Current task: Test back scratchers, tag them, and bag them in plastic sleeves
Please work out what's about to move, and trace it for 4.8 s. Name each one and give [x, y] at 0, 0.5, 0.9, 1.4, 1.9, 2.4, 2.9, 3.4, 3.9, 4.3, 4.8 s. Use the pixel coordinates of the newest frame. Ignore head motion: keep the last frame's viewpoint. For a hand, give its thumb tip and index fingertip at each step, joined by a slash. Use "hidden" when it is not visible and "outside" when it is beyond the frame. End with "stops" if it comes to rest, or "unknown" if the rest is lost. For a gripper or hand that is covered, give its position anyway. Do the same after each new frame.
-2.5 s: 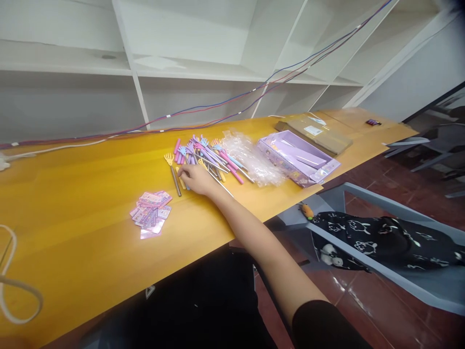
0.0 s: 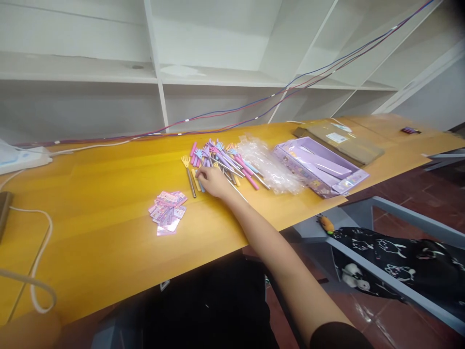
yellow telescopic back scratcher: [190, 177] [190, 177] [187, 174] [185, 171] [160, 190] [164, 193] [168, 191] [183, 210] [201, 168] [190, 177] [184, 181]
yellow handle grip: [197, 182] [197, 182] [197, 182] [197, 182] [197, 182] [189, 182] [149, 198] [155, 197] [161, 197] [152, 195] [145, 194]
right hand: [201, 174]/[195, 178] [199, 176]/[197, 178] [187, 185]/[193, 180] [188, 186]/[193, 188] [175, 193]/[179, 201] [192, 184]/[197, 184] [169, 202]/[174, 207] [167, 199]/[183, 204] [208, 153]/[203, 166] [196, 162]/[197, 172] [194, 168]/[194, 177]

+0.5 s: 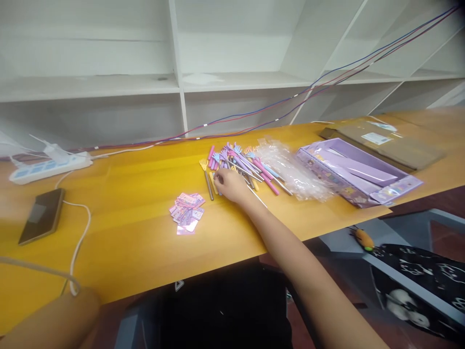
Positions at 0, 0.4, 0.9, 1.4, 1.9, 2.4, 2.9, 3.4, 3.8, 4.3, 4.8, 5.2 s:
yellow telescopic back scratcher: [207, 179] [205, 175] [203, 173] [181, 191] [185, 194] [188, 191] [202, 210] [220, 170] [208, 179] [203, 183] [189, 179] [187, 186]
yellow handle grip: [214, 183] [214, 183] [214, 183] [214, 183] [207, 183] [172, 197] [178, 197] [182, 197] [174, 195] [168, 194] [162, 193] [157, 192]
right hand: [217, 178]/[215, 180] [205, 186]/[211, 182] [206, 187]/[211, 189] [194, 194]/[198, 202] [210, 186]/[214, 186] [189, 202]/[194, 207] [188, 200]/[202, 205] [227, 155]/[222, 168] [216, 165]/[216, 174] [214, 170]/[213, 179] [210, 175]/[212, 163] [209, 182]/[209, 183]

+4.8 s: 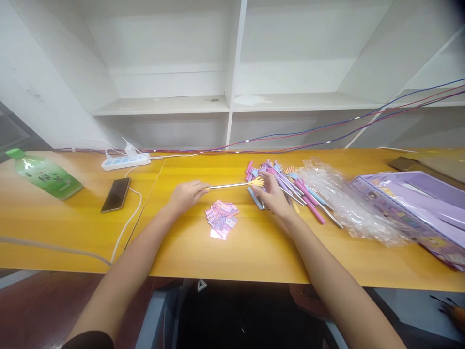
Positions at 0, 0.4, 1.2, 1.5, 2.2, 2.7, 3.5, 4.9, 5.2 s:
yellow telescopic back scratcher: [229, 185] [227, 191] [228, 194] [229, 196] [226, 201] [226, 202] [238, 200] [222, 210] [224, 208]
yellow handle grip: [207, 193] [203, 192] [204, 194] [208, 196] [214, 202] hidden hidden [193, 208] [194, 208]
left hand: [207, 190]/[210, 187] [201, 181]/[203, 187] [199, 185]/[203, 191] [204, 189]/[208, 195] [211, 197]/[213, 201] [216, 205]/[216, 204] [160, 195]/[160, 198] [217, 212]/[216, 212] [221, 211]/[216, 211]
right hand: [251, 185]/[254, 174] [249, 192]/[248, 193] [249, 193]/[245, 194] [243, 196]/[242, 198] [233, 202]/[233, 204] [232, 204]/[232, 203] [316, 202]/[330, 215] [234, 212]/[234, 214] [238, 208]/[237, 211]

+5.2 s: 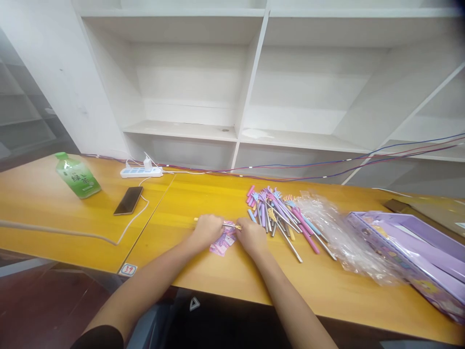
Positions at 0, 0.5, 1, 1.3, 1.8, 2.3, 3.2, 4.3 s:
yellow telescopic back scratcher: [227, 224] [233, 219] [253, 234] [254, 229] [233, 224] [227, 225] [256, 230] [229, 214]
yellow handle grip: [200, 220] [188, 218] [177, 216] [175, 212] [222, 222] [217, 223] [170, 209] [219, 213]
left hand: [223, 227]/[219, 226] [197, 211]/[196, 213] [180, 213]/[174, 218] [177, 209]/[171, 214] [218, 222]/[218, 225] [216, 225]/[214, 226] [164, 207]/[163, 211] [219, 217]/[216, 216]
right hand: [240, 227]/[238, 229] [291, 232]/[289, 239] [349, 258]/[353, 262] [348, 248]/[354, 256] [248, 223]/[243, 224] [238, 227]/[236, 228] [362, 255]/[364, 258] [239, 214]/[238, 213]

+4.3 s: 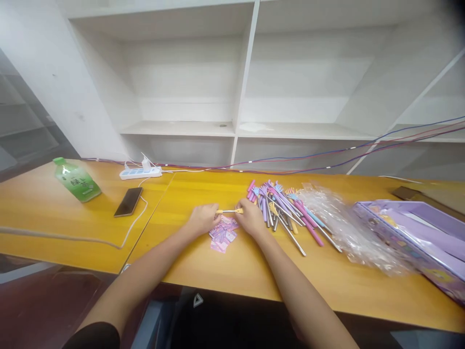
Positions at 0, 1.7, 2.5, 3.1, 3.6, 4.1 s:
yellow telescopic back scratcher: [228, 211] [233, 209] [233, 208] [223, 195] [225, 198] [218, 190]
clear plastic sleeve: hidden [343, 205] [381, 231] [352, 146] [210, 185] [218, 202]
left hand: [219, 215]/[215, 214] [223, 217]/[218, 219] [223, 216]/[218, 220] [220, 207]/[228, 201] [229, 215]/[230, 206] [222, 207]/[219, 205]
right hand: [239, 211]/[238, 210] [367, 218]/[365, 224] outside [310, 179]/[314, 180] [223, 208]/[219, 200] [229, 200]/[228, 196]

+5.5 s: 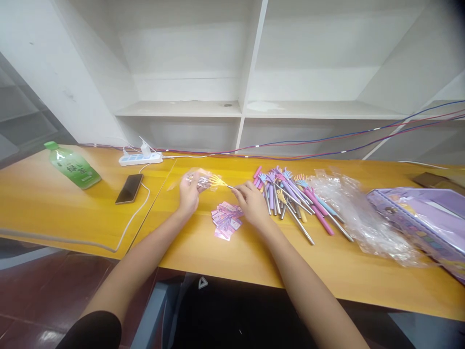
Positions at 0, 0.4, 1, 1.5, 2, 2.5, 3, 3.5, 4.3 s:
yellow telescopic back scratcher: [227, 187] [228, 187] [227, 188] [216, 185] [206, 179] [206, 176] [210, 174] [202, 170] [218, 173]
yellow handle grip: hidden hidden hidden [226, 192] [220, 186] [218, 188] [217, 187] [211, 182] [221, 186]
clear plastic sleeve: [195, 179] [195, 181] [206, 181] [198, 175] [186, 172] [199, 170] [206, 166] [197, 164] [217, 167]
left hand: [200, 171]/[199, 173] [206, 175]/[207, 176] [225, 192]/[221, 185] [212, 180]/[206, 178] [208, 181]/[200, 178] [231, 201]/[223, 195] [224, 191]/[224, 199] [219, 186]/[217, 188] [225, 194]/[226, 198]
right hand: [234, 189]/[232, 193] [234, 189]/[231, 192] [230, 191]/[226, 192] [228, 194]/[228, 189] [231, 193]/[232, 194] [225, 196]/[231, 200] [223, 199]/[231, 203] [234, 202]/[227, 193] [224, 201]/[225, 201]

